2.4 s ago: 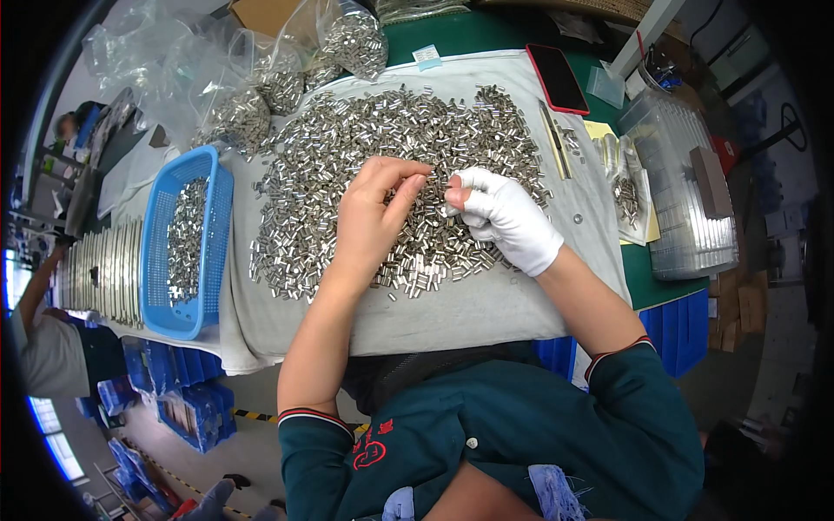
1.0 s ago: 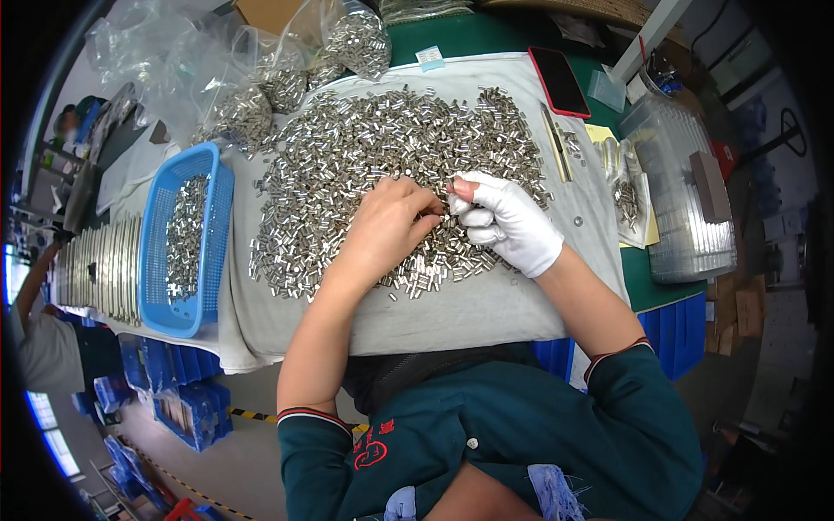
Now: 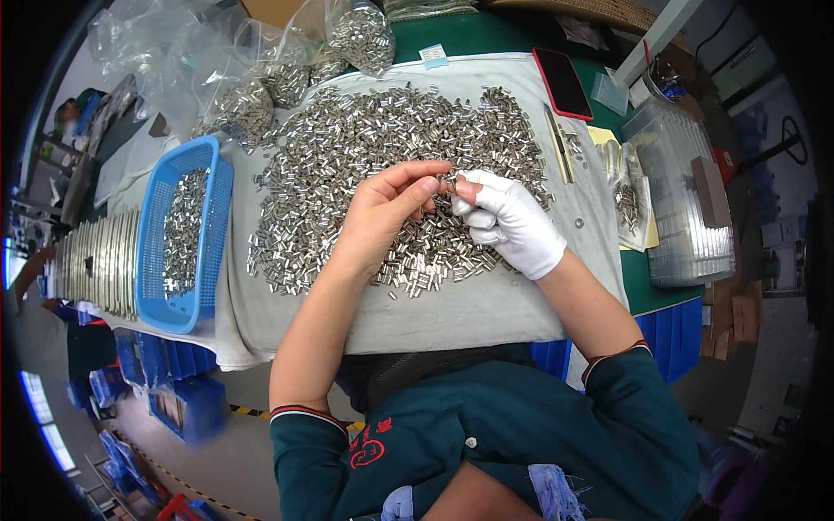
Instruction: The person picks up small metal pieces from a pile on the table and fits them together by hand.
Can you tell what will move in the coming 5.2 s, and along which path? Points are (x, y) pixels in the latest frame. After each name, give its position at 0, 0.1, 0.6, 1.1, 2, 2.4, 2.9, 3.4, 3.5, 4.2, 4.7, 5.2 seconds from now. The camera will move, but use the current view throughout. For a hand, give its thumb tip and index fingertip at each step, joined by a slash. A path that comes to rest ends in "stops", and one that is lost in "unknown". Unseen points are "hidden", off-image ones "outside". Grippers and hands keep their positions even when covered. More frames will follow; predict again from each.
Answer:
small silver metal piece: hidden hidden hidden hidden hidden hidden (436, 184) (453, 179) (452, 179) (448, 185) (448, 189) (474, 182)
left hand: (435, 180)/(446, 167) (436, 180)/(445, 166) (441, 190)/(442, 178) (453, 203)/(443, 181) (422, 211)/(418, 201) (436, 212)/(435, 205) (431, 192)/(429, 184) (431, 180)/(439, 165) (432, 181)/(440, 167) (441, 186)/(446, 179) (452, 203)/(445, 183) (415, 201)/(410, 187)
right hand: (465, 183)/(455, 189) (464, 184)/(454, 190) (457, 190)/(450, 194) (463, 181)/(452, 197) (504, 146)/(490, 154) (502, 145)/(483, 153) (460, 185)/(452, 191) (462, 184)/(460, 191) (463, 182)/(459, 187) (455, 194)/(449, 193) (460, 187)/(448, 199) (478, 171)/(459, 180)

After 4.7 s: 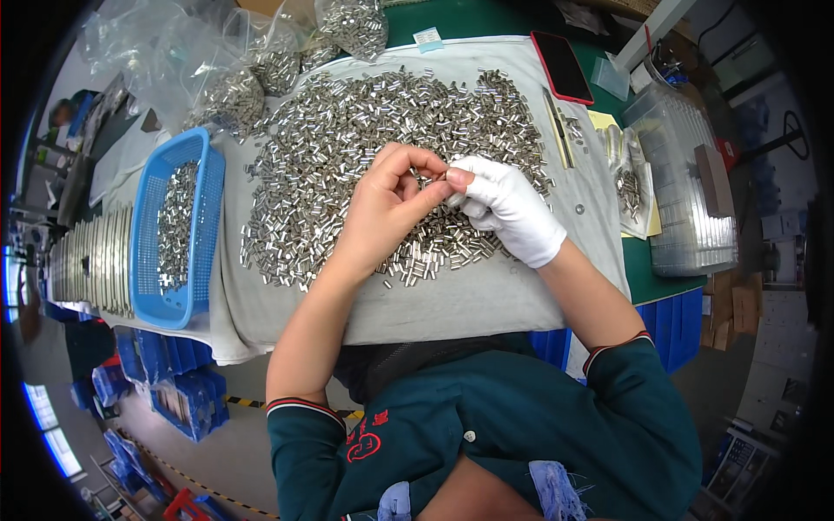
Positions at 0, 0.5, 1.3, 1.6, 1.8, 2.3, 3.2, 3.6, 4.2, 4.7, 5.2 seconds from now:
small silver metal piece: (443, 175) (470, 167) hidden hidden hidden hidden hidden hidden hidden hidden hidden
small silver metal piece: hidden hidden (444, 169) (448, 162) (448, 161) (454, 156) (450, 157) (447, 162) (448, 166) (484, 152) hidden
left hand: (447, 189)/(440, 168) (410, 188)/(404, 173) (433, 175)/(434, 169) (422, 159)/(431, 150) (428, 163)/(434, 154) (421, 158)/(427, 149) (438, 164)/(443, 152) (438, 163)/(449, 152) (445, 177)/(440, 161) (395, 147)/(398, 130) outside
right hand: (455, 172)/(444, 185) (475, 155)/(455, 165) (452, 174)/(445, 181) (461, 162)/(452, 167) (461, 161)/(452, 167) (465, 156)/(451, 163) (461, 158)/(452, 165) (456, 164)/(453, 172) (462, 161)/(447, 176) (496, 149)/(461, 153) (504, 121)/(498, 134)

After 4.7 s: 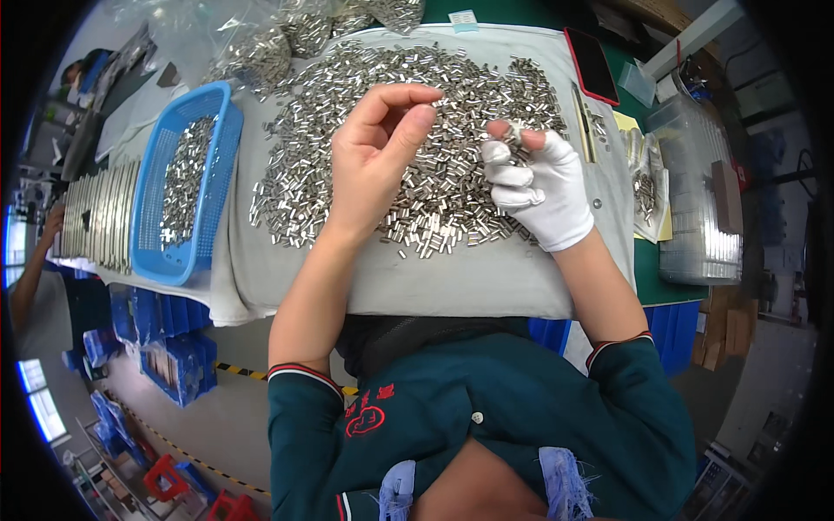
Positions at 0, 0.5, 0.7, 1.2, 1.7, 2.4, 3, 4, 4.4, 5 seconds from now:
left hand: (431, 113)/(435, 97) outside outside outside outside (390, 119)/(385, 102) (445, 138)/(443, 128) (466, 147)/(471, 134) (454, 134)/(463, 121) (452, 135)/(459, 126)
right hand: (524, 131)/(492, 130) (534, 107)/(528, 117) (528, 110)/(522, 120) unknown

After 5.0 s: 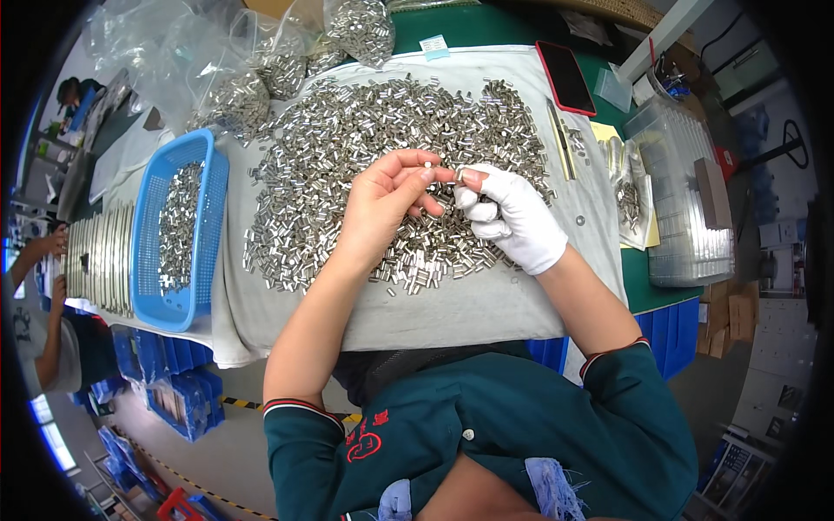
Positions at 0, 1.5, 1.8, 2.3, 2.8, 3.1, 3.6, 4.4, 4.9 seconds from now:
small silver metal piece: hidden hidden hidden hidden (444, 181) (458, 173) (451, 184) (459, 171) (450, 177)
left hand: (430, 171)/(437, 160) (453, 195)/(445, 175) (452, 200)/(442, 174) (419, 202)/(410, 189) (439, 190)/(438, 178) (444, 190)/(447, 174) (445, 190)/(449, 171) (429, 172)/(436, 163) (443, 183)/(449, 173)
right hand: (471, 172)/(458, 179) (466, 178)/(457, 195) (468, 173)/(456, 189) (486, 154)/(469, 171) (459, 180)/(451, 188) (468, 173)/(457, 181) (464, 181)/(458, 192) (469, 175)/(456, 182) (461, 179)/(454, 189)

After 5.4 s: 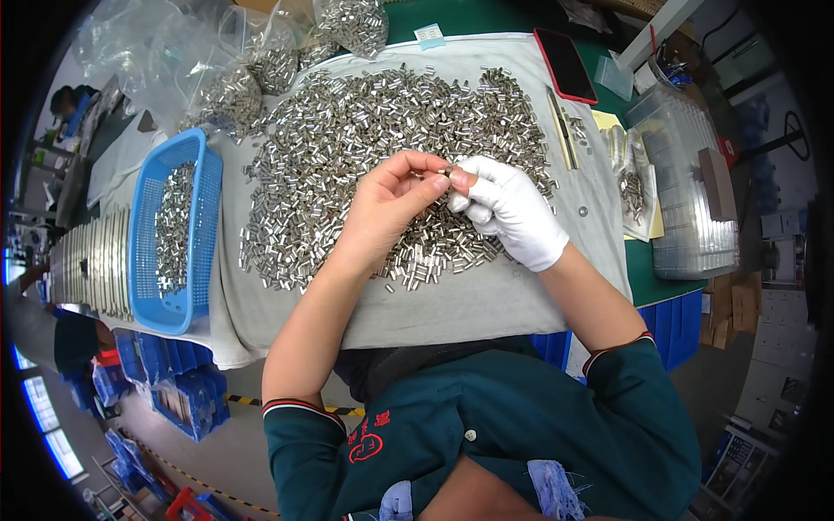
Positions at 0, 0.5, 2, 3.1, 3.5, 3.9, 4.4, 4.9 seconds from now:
small silver metal piece: hidden hidden (444, 177) (448, 171) (448, 169) (448, 171) (447, 176) (487, 163)
left hand: (445, 178)/(446, 168) (444, 192)/(436, 177) (437, 184)/(438, 169) (442, 179)/(441, 165) (440, 176)/(446, 168) (443, 177)/(442, 163) (448, 190)/(444, 170) (421, 205)/(411, 180)
right hand: (459, 172)/(451, 185) (457, 176)/(452, 197) (457, 175)/(455, 187) (453, 178)/(450, 179) (456, 177)/(454, 182) (458, 172)/(451, 180) (460, 169)/(452, 185) (489, 148)/(471, 162)

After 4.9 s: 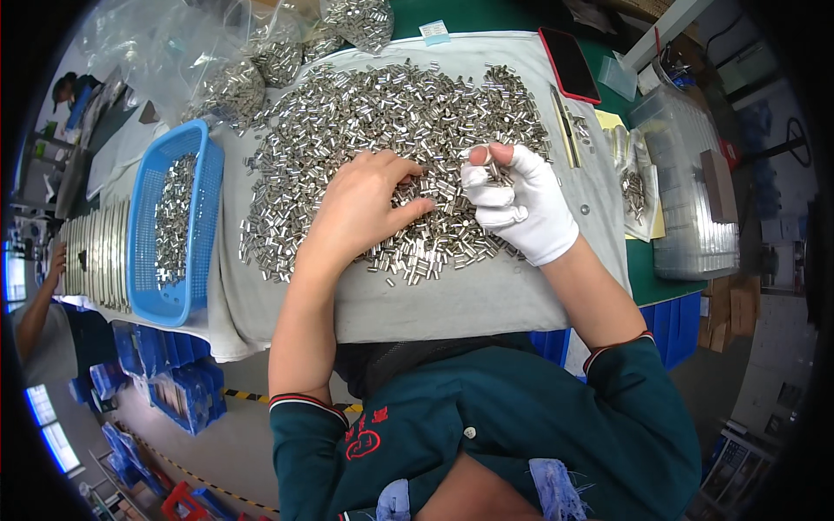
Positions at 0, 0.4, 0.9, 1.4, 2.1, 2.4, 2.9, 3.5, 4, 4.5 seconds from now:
small silver metal piece: hidden hidden (444, 161) (453, 169) (449, 172) (453, 168) (451, 169) (452, 165) (446, 170) (445, 179)
left hand: (423, 200)/(412, 174) (428, 193)/(426, 181) (433, 162)/(441, 156) (446, 175)/(448, 160) (432, 176)/(430, 167) (430, 190)/(427, 183) (424, 158)/(433, 153) (432, 166)/(437, 154) (444, 177)/(443, 164) (452, 191)/(442, 174)
right hand: (492, 144)/(473, 157) (500, 132)/(484, 151) (460, 170)/(452, 174) (464, 163)/(458, 173) (458, 175)/(452, 180) (461, 170)/(454, 175) (460, 172)/(453, 182) (459, 171)/(451, 180) (455, 177)/(450, 184) (459, 172)/(450, 189)

